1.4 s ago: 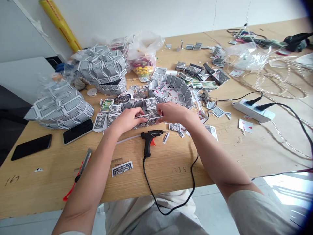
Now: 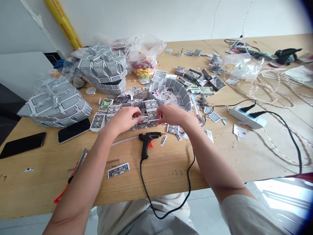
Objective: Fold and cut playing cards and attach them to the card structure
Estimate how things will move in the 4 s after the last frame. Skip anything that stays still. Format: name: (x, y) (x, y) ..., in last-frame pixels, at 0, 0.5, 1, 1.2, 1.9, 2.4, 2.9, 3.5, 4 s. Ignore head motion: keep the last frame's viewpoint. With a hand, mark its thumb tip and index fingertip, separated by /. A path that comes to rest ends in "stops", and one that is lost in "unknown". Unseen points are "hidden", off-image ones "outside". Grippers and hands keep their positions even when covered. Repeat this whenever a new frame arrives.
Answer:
left hand: (143, 119)/(143, 116) (149, 121)/(153, 119) (149, 121)/(153, 119) (149, 121)/(151, 116) (140, 121)/(139, 119) stops
right hand: (157, 124)/(159, 120) (157, 121)/(163, 119) (156, 117)/(165, 121) stops

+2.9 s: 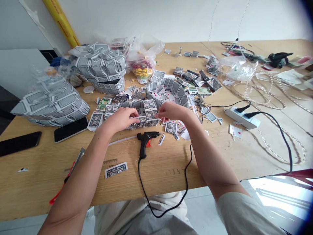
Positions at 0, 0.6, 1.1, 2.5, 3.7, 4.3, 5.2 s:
folded patterned playing card strip: (116, 170) (116, 170) (116, 170) (116, 170) (116, 170) (129, 126) (129, 117)
left hand: (139, 120)/(138, 119) (139, 120)/(138, 119) (139, 120)/(139, 119) (139, 120)/(138, 120) (131, 104)/(126, 113) (133, 107)/(129, 114) (123, 118)/(128, 117)
right hand: (154, 117)/(163, 120) (154, 117)/(162, 121) (154, 117)/(162, 121) (155, 117)/(163, 120) (123, 171)/(122, 160) (135, 132)/(134, 128) (139, 124)/(134, 117)

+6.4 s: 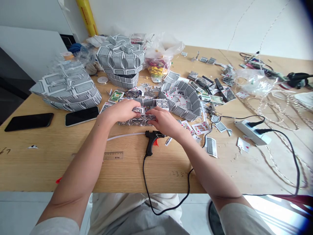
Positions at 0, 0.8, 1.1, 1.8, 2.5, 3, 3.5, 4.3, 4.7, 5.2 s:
folded patterned playing card strip: (140, 112) (140, 110) (140, 110) (138, 107) (141, 106) (153, 101) (153, 103) stops
left hand: (140, 115)/(136, 116) (137, 103)/(136, 108) (141, 104)/(141, 106) (134, 98)/(138, 99) (135, 96)/(139, 96) (148, 91)/(148, 91) (148, 93)/(148, 93) (148, 96)/(147, 96) (148, 94)/(147, 98) (148, 98)/(145, 103)
right hand: (149, 121)/(145, 115) (149, 121)/(146, 114) (148, 122)/(146, 114) (142, 121)/(137, 112) (144, 115)/(142, 114) (161, 98)/(158, 96) (158, 99)/(154, 98) (157, 99)/(153, 99) (155, 99)/(151, 100) (155, 101)/(152, 101)

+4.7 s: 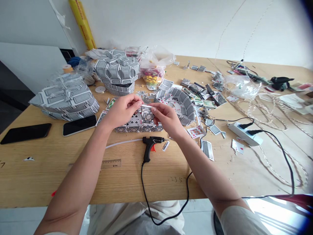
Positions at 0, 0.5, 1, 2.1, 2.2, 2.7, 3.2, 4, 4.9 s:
folded patterned playing card strip: (147, 112) (146, 112) (144, 117) (125, 116) (125, 116) (124, 116) (125, 112) (123, 116) (124, 116)
left hand: (143, 103)/(143, 106) (143, 106)/(141, 110) (144, 111)/(142, 112) (120, 114)/(116, 114) stops
right hand: (149, 107)/(146, 107) (150, 109)/(147, 109) (141, 119)/(143, 119) (129, 116)/(130, 119) (129, 117)/(129, 118) (128, 117)/(128, 118) (127, 111)/(128, 111) (127, 117)/(127, 117) (127, 119)/(127, 120)

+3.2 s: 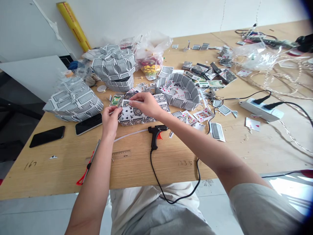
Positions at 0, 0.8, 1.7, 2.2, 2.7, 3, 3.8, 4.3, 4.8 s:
right hand: (128, 104)/(129, 104) (128, 110)/(129, 110) (129, 112)/(129, 113) (130, 110)/(131, 112) (130, 110)/(131, 111) (131, 110)/(131, 111) (131, 111)/(132, 114) stops

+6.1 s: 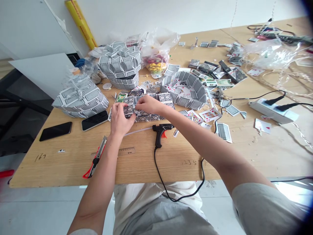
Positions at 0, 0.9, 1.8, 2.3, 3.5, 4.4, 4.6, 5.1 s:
left hand: (133, 115)/(129, 107) (133, 115)/(129, 107) (131, 115)/(129, 107) (130, 115)/(128, 107) (129, 115)/(129, 109) (129, 106)/(124, 102) stops

